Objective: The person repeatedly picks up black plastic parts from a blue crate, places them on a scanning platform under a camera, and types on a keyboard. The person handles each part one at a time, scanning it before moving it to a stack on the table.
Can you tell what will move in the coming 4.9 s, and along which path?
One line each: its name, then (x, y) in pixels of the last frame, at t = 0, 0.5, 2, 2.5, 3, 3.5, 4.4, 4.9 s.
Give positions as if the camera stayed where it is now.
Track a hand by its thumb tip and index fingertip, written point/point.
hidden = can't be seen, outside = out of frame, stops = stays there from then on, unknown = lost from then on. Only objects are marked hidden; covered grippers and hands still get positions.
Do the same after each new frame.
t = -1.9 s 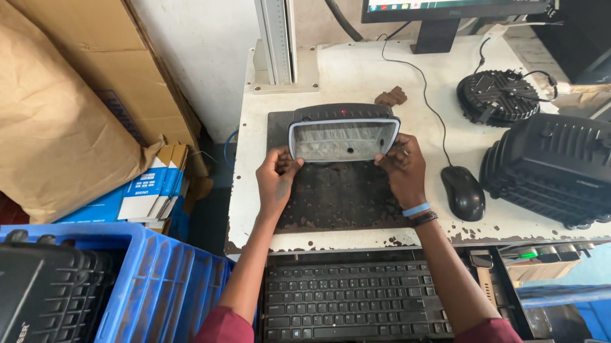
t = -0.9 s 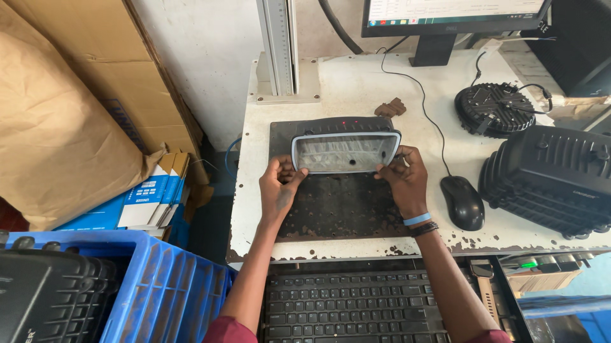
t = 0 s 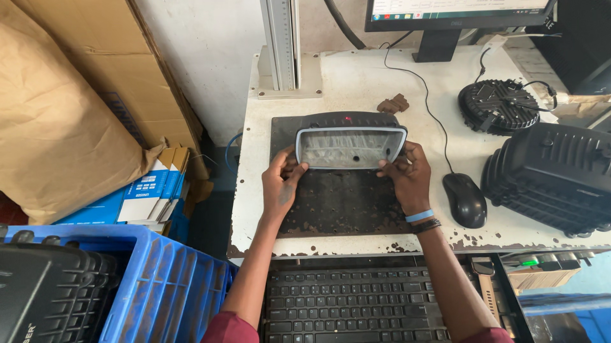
black ribbed plastic housing with grey rim: (350, 143) (348, 145) (350, 144) (352, 146) (351, 145) (353, 145) (368, 164) (368, 164)
left hand: (307, 165)/(298, 148) (308, 165)/(296, 149) (308, 166)/(304, 155) (308, 168)/(303, 161) (307, 167)/(303, 160) (308, 167)/(304, 159) (261, 210)/(243, 199) (262, 219)/(250, 206)
right hand: (382, 162)/(394, 145) (378, 163)/(396, 137) (381, 162)/(392, 143) (382, 161)/(391, 146) (383, 163)/(391, 145) (382, 163)/(392, 144) outside/(440, 336) outside/(446, 341)

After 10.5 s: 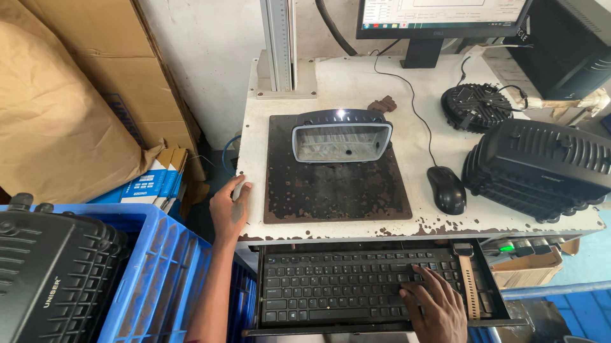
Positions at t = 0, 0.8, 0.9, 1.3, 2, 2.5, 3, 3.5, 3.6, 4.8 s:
black ribbed plastic housing with grey rim: (342, 137) (342, 137) (339, 139) (496, 144) (541, 155) (538, 156) (535, 156) (540, 156) (540, 157) (531, 137)
left hand: (249, 185)/(243, 177) (245, 187)/(240, 179) (243, 189)/(237, 181) (230, 200)/(224, 194) (227, 199)/(221, 194) (232, 198)/(226, 194) (237, 196)/(231, 190) stops
right hand: (404, 295)/(408, 286) (365, 128)/(346, 135) (356, 115)/(342, 120) (542, 192)/(549, 201) (576, 201)/(577, 218) (535, 195)/(564, 115) (539, 195)/(556, 124) (552, 196)/(561, 126) (556, 198)/(561, 129) outside

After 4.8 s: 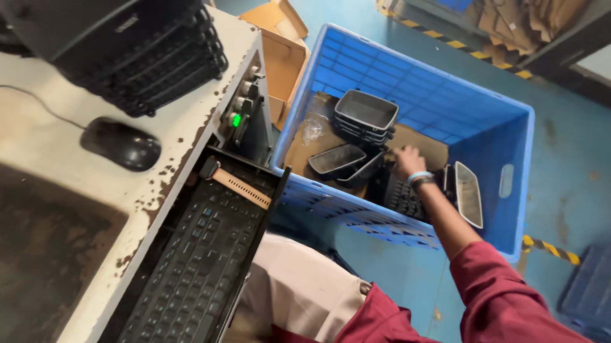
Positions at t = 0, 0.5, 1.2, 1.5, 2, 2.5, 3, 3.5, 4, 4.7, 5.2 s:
black ribbed plastic housing with grey rim: (337, 161) (339, 148) (279, 146) (136, 295) outside outside outside outside outside outside outside
right hand: (392, 166)/(388, 148) (339, 161)/(337, 153) (310, 199)/(296, 188) (153, 255)/(120, 177) outside outside outside outside outside outside outside

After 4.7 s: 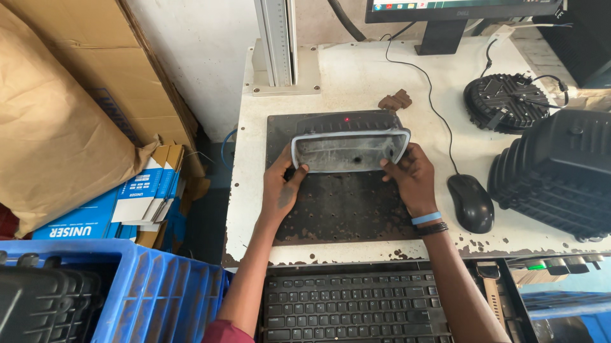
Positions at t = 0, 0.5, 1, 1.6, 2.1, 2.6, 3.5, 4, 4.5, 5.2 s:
left hand: (308, 166)/(300, 139) (310, 165)/(301, 138) (313, 163)/(306, 141) (311, 162)/(306, 140) (311, 165)/(308, 145) (308, 168)/(302, 142) (311, 166)/(302, 145) (313, 170)/(303, 149) (314, 168)/(311, 157) (316, 172)/(309, 155)

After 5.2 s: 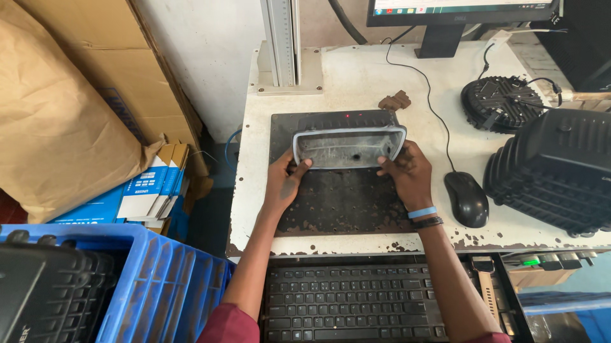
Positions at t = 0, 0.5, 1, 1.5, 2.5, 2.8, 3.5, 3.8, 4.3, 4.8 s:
black ribbed plastic housing with grey rim: (348, 142) (351, 141) (352, 141) (350, 143) (358, 153) stops
left hand: (312, 161)/(305, 146) (315, 164)/(306, 143) (313, 161)/(305, 140) (324, 169)/(284, 133) (257, 216)/(236, 207) (261, 216)/(238, 207) (263, 213)/(239, 204) stops
right hand: (381, 158)/(390, 142) (383, 157)/(391, 142) (381, 157)/(392, 138) (423, 303)/(422, 291) (426, 335)/(432, 332) (430, 336)/(434, 334) (429, 330)/(432, 326) (429, 327)/(432, 325) (426, 323)/(432, 325) (428, 327)/(430, 323)

